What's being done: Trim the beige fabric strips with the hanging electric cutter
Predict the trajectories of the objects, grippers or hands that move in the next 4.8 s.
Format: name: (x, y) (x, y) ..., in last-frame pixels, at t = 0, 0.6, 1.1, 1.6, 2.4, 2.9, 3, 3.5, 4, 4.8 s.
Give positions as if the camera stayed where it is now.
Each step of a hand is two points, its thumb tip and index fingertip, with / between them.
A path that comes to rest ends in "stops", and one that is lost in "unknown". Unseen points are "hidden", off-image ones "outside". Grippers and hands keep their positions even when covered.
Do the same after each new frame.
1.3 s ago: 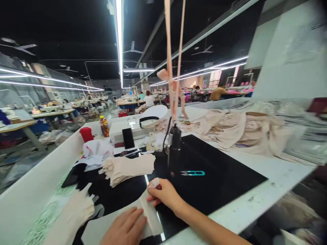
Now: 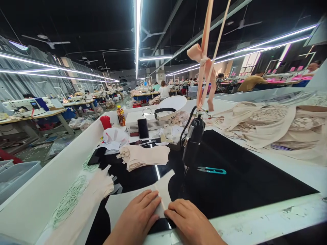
black electric cutter: (193, 142) (193, 142) (200, 141) (202, 170) (197, 171) (197, 171) (196, 170) (195, 169) (194, 171) (194, 167)
left hand: (156, 212)/(162, 198) (156, 213)/(160, 198) (168, 223)/(173, 215) (168, 218)/(173, 208) (168, 210)/(174, 205) (170, 210)/(173, 200) stops
right hand: (173, 214)/(164, 214) (201, 176)/(200, 169) (184, 143)/(192, 136) (182, 173)/(193, 160) (180, 174)/(189, 163) (178, 175)/(189, 164) (178, 175)/(189, 163) (178, 172)/(188, 162) (177, 174)/(186, 163) (177, 171)/(186, 160)

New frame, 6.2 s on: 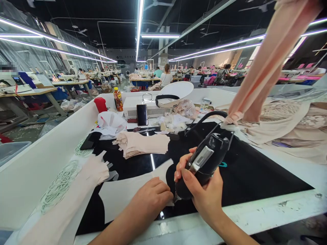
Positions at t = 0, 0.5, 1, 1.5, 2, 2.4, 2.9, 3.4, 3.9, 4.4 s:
black electric cutter: (202, 163) (200, 165) (201, 165) (201, 169) (217, 145) (210, 145) (212, 145) (212, 143) (207, 143) (211, 147)
left hand: (173, 202)/(171, 204) (172, 202)/(172, 204) (171, 200)/(170, 204) (167, 200)/(173, 205) (170, 202)/(174, 201) (174, 181)/(180, 181) (171, 187)/(180, 183) stops
right hand: (180, 165)/(191, 154) (177, 164)/(189, 155) (177, 165)/(189, 155) (178, 168)/(189, 157) (199, 142)/(208, 140) (192, 144)/(200, 141) (192, 145)/(199, 142) (194, 141)/(202, 139) (189, 142)/(195, 141) (192, 146)/(200, 144)

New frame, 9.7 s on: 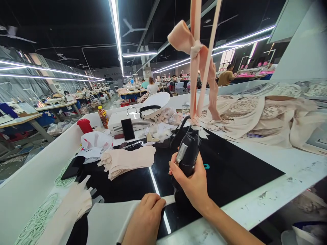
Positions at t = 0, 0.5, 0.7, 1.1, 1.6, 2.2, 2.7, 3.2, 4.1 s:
black electric cutter: (186, 158) (187, 157) (187, 157) (187, 157) (180, 155) (179, 155) (180, 156) (182, 162) (186, 163)
left hand: (154, 208)/(166, 205) (158, 209)/(164, 214) (159, 211)/(167, 208) (160, 215)/(167, 209) (160, 216)/(166, 208) (161, 216)/(167, 208) (162, 215)/(166, 208) (161, 217)/(167, 208) (153, 214)/(157, 202)
right hand: (169, 161)/(178, 155) (168, 161)/(178, 156) (169, 161)/(178, 157) (169, 162)/(177, 156) (163, 160)/(171, 153) (162, 160)/(169, 155) (165, 159)/(171, 156) (163, 167)/(171, 160) (167, 167)/(174, 161)

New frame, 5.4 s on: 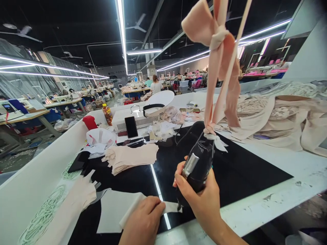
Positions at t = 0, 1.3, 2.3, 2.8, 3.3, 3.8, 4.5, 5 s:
black electric cutter: (196, 169) (199, 177) (185, 166) (184, 166) (184, 168) (183, 171) (178, 165) (175, 166)
left hand: (157, 210)/(166, 208) (176, 241)/(170, 212) (177, 243)/(170, 213) (172, 239)/(169, 213) (160, 223)/(162, 210) (163, 229)/(165, 217) (162, 232)/(163, 216) (164, 233)/(165, 215)
right hand: (174, 171)/(185, 165) (175, 179)/(187, 168) (165, 168)/(175, 160) (164, 169)/(174, 159) (164, 171)/(175, 163) (162, 175)/(173, 164) (158, 170)/(169, 160) (155, 170)/(166, 161)

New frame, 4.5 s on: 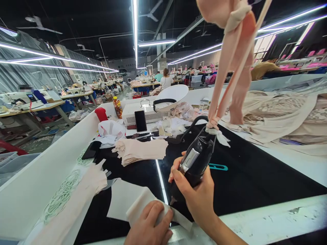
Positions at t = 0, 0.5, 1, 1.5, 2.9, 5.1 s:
black electric cutter: (194, 163) (190, 164) (190, 164) (192, 164) (192, 164) (183, 169)
left hand: (170, 226)/(171, 211) (171, 227)/(172, 210) (167, 233)/(172, 213) (172, 228)/(173, 211) (171, 233)/(170, 213) (163, 229)/(164, 211)
right hand: (171, 166)/(183, 157) (168, 166)/(180, 157) (168, 167)/(179, 159) (169, 167)/(179, 158) (168, 167)/(180, 159) (162, 170)/(174, 160)

